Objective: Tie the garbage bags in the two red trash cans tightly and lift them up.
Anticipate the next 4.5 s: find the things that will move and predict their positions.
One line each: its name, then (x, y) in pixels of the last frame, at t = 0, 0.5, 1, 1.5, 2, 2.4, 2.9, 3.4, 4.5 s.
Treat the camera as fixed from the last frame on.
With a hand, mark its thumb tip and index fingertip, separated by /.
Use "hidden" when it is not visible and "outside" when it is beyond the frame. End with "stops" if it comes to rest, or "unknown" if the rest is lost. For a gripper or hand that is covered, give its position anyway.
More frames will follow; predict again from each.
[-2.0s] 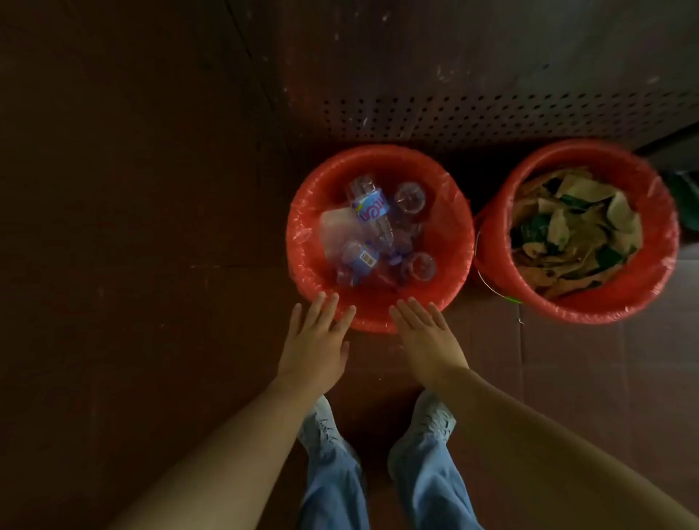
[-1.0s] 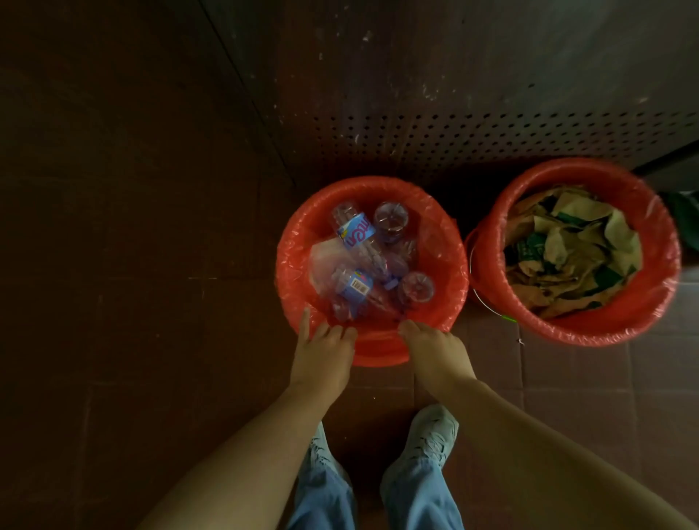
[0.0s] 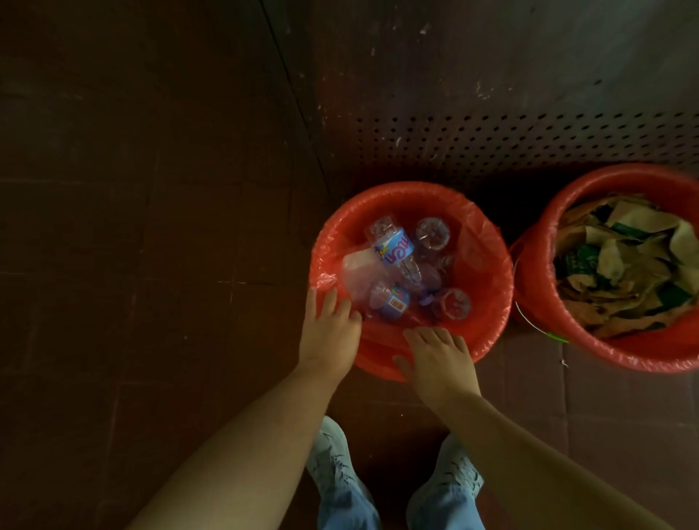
red garbage bag of plastic bottles: (411, 271) (412, 259) (407, 251) (402, 252) (403, 252) (402, 264) (385, 264) (380, 277) (401, 276)
left hand: (348, 329)/(352, 317) (337, 298)/(347, 280) (372, 290)/(395, 262) (409, 299)/(424, 273) (415, 279)/(433, 241) (387, 287)/(399, 252) (335, 287)/(341, 251) (303, 290)/(299, 273) (376, 263)/(381, 274)
right hand: (396, 356)/(405, 335) (465, 314)/(450, 303) (470, 292)/(470, 253) (511, 274)/(506, 269) (446, 303)/(437, 293) (468, 272)/(485, 265) (380, 233)/(364, 232) (386, 320)/(380, 324) (453, 271)/(445, 287)

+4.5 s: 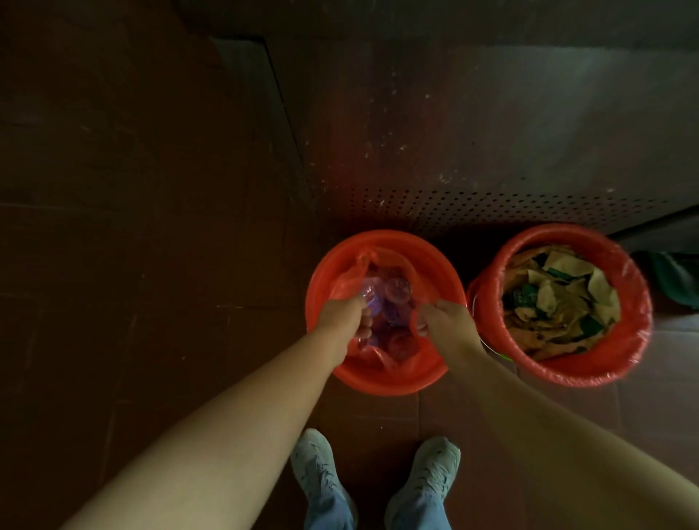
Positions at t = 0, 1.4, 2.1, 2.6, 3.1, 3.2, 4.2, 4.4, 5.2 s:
left hand: (366, 303)/(370, 312) (345, 302)/(337, 308) (354, 298)/(354, 304) (358, 301)/(373, 299) (385, 314)/(381, 322) (386, 313)/(382, 322) (339, 292)/(325, 290) (342, 297)/(336, 290) (346, 304)/(349, 313)
right hand: (423, 311)/(418, 324) (423, 307)/(423, 309) (442, 307)/(438, 308) (414, 305)/(398, 294) (389, 318)/(378, 292) (387, 320)/(373, 313) (450, 294)/(441, 311) (442, 309)/(439, 285) (425, 310)/(419, 312)

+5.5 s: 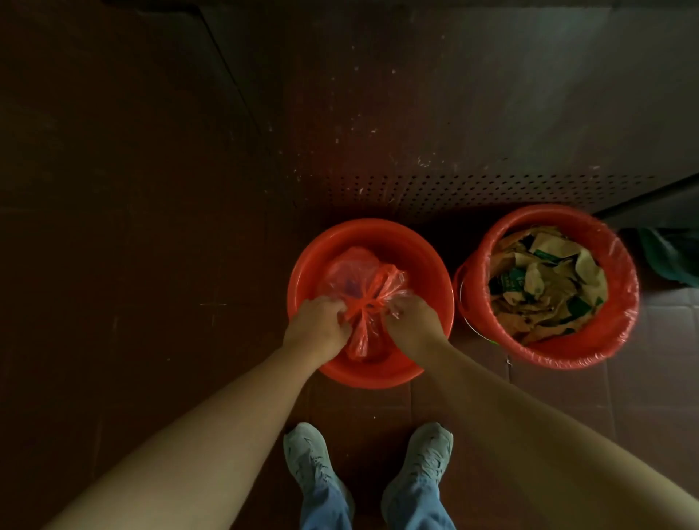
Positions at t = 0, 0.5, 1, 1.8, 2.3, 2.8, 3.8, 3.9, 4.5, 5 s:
red garbage bag of paper scraps: (552, 285) (552, 285) (552, 285) (552, 285) (542, 289) (549, 306) (549, 303) (552, 301) (560, 301) (548, 302)
left hand: (350, 319)/(351, 319) (359, 324)/(342, 280) (478, 332)/(462, 298) (580, 350)/(570, 331) (534, 361)/(532, 359) (543, 360)/(540, 355) (508, 330)/(507, 321) (515, 322)/(510, 316) (539, 337)/(538, 312) (514, 324)/(509, 316)
right hand: (385, 311)/(380, 322) (414, 323)/(412, 290) (549, 339)/(534, 312) (632, 363)/(610, 339) (575, 370)/(562, 368) (588, 378)/(579, 369) (628, 360)/(611, 346) (633, 352)/(614, 345) (636, 335)/(626, 320) (661, 326)/(646, 306)

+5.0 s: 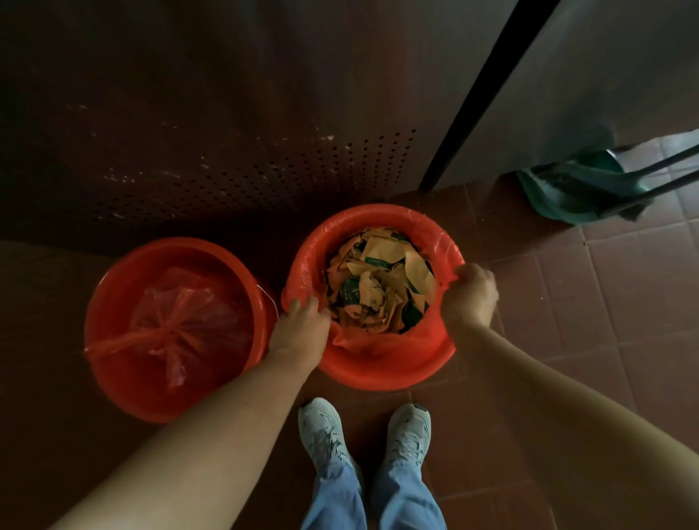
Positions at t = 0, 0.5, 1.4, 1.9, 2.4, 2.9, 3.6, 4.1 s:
red garbage bag of paper scraps: (377, 284) (374, 282) (374, 292) (374, 288) (379, 291) (378, 295) (393, 287) (396, 290)
left hand: (313, 323)/(320, 313) (344, 326)/(354, 319) (332, 280)/(340, 282) (322, 294)/(343, 285) (344, 310)/(347, 313) (357, 302)/(351, 311) (308, 265)/(292, 256) (272, 285)/(276, 286)
right hand: (467, 292)/(459, 271) (393, 347)/(371, 316) (426, 287)/(411, 284) (393, 279)/(377, 281) (375, 300)/(340, 280) (371, 302)/(352, 314) (413, 268)/(421, 289) (447, 300)/(448, 300)

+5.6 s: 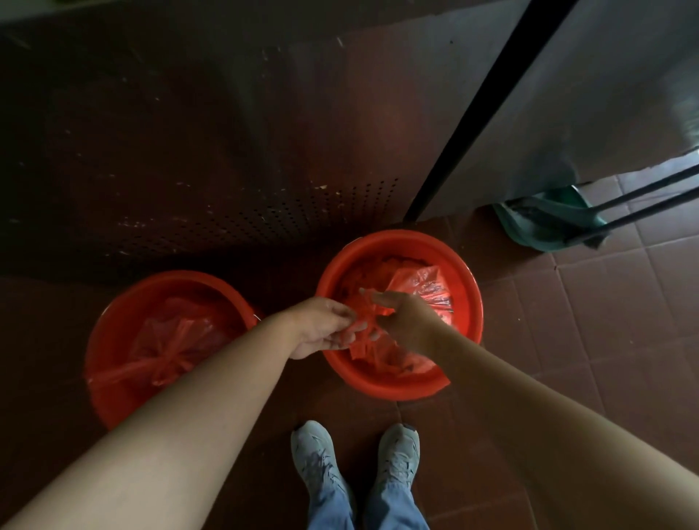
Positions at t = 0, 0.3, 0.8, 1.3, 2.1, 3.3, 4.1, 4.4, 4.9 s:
red garbage bag of plastic bottles: (175, 345) (175, 345) (175, 345) (175, 345) (175, 345) (175, 345) (175, 345) (168, 358) (196, 350)
red garbage bag of paper scraps: (398, 315) (395, 315) (381, 314) (388, 315) (388, 317) (381, 349) (127, 356) (164, 329) (239, 327)
left hand: (365, 326)/(369, 324) (370, 310)/(364, 322) (323, 307)/(307, 316) (313, 308)/(308, 303) (343, 304)/(343, 310) (302, 348)/(309, 332) (22, 397)/(59, 386) outside/(20, 404) (80, 385)/(87, 353)
right hand: (381, 318)/(361, 286) (357, 323)/(345, 294) (388, 307)/(388, 306) (444, 308)/(450, 286) (411, 315)/(404, 314) (401, 271)/(395, 286) (107, 303)/(96, 318) (92, 348)/(90, 356) (153, 382)/(163, 372)

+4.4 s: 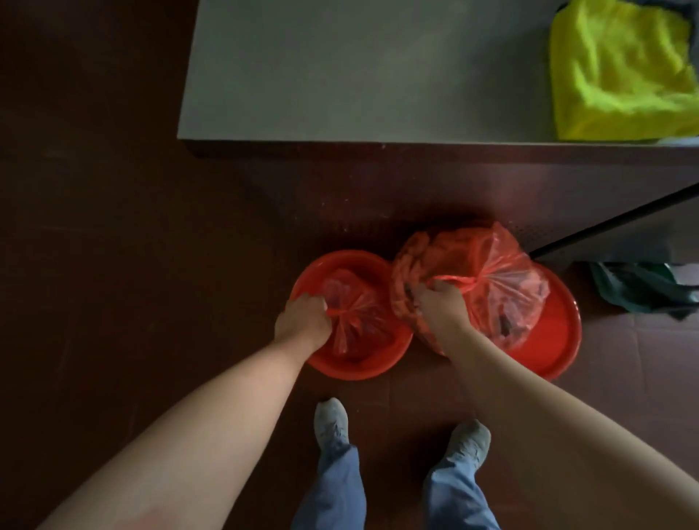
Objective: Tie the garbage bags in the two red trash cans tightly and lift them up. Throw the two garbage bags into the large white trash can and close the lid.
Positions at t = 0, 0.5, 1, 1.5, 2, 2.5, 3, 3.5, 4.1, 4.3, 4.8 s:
red garbage bag of plastic bottles: (349, 313) (346, 314) (347, 316) (346, 310) (344, 313) (350, 305) (387, 288) (490, 367) outside outside outside
red garbage bag of paper scraps: (470, 288) (459, 301) (461, 304) (461, 301) (466, 298) (489, 299) outside outside hidden hidden hidden
left hand: (322, 311)/(326, 311) (318, 312)/(319, 293) (326, 307)/(326, 305) (363, 309)/(336, 322) (348, 316)/(340, 322) (377, 279)/(365, 270) (493, 272)/(464, 259) outside unknown
right hand: (412, 289)/(410, 293) (382, 322)/(383, 318) (385, 316)/(388, 308) (391, 316)/(388, 310) (404, 316)/(404, 319) (521, 259)/(518, 267) outside outside unknown

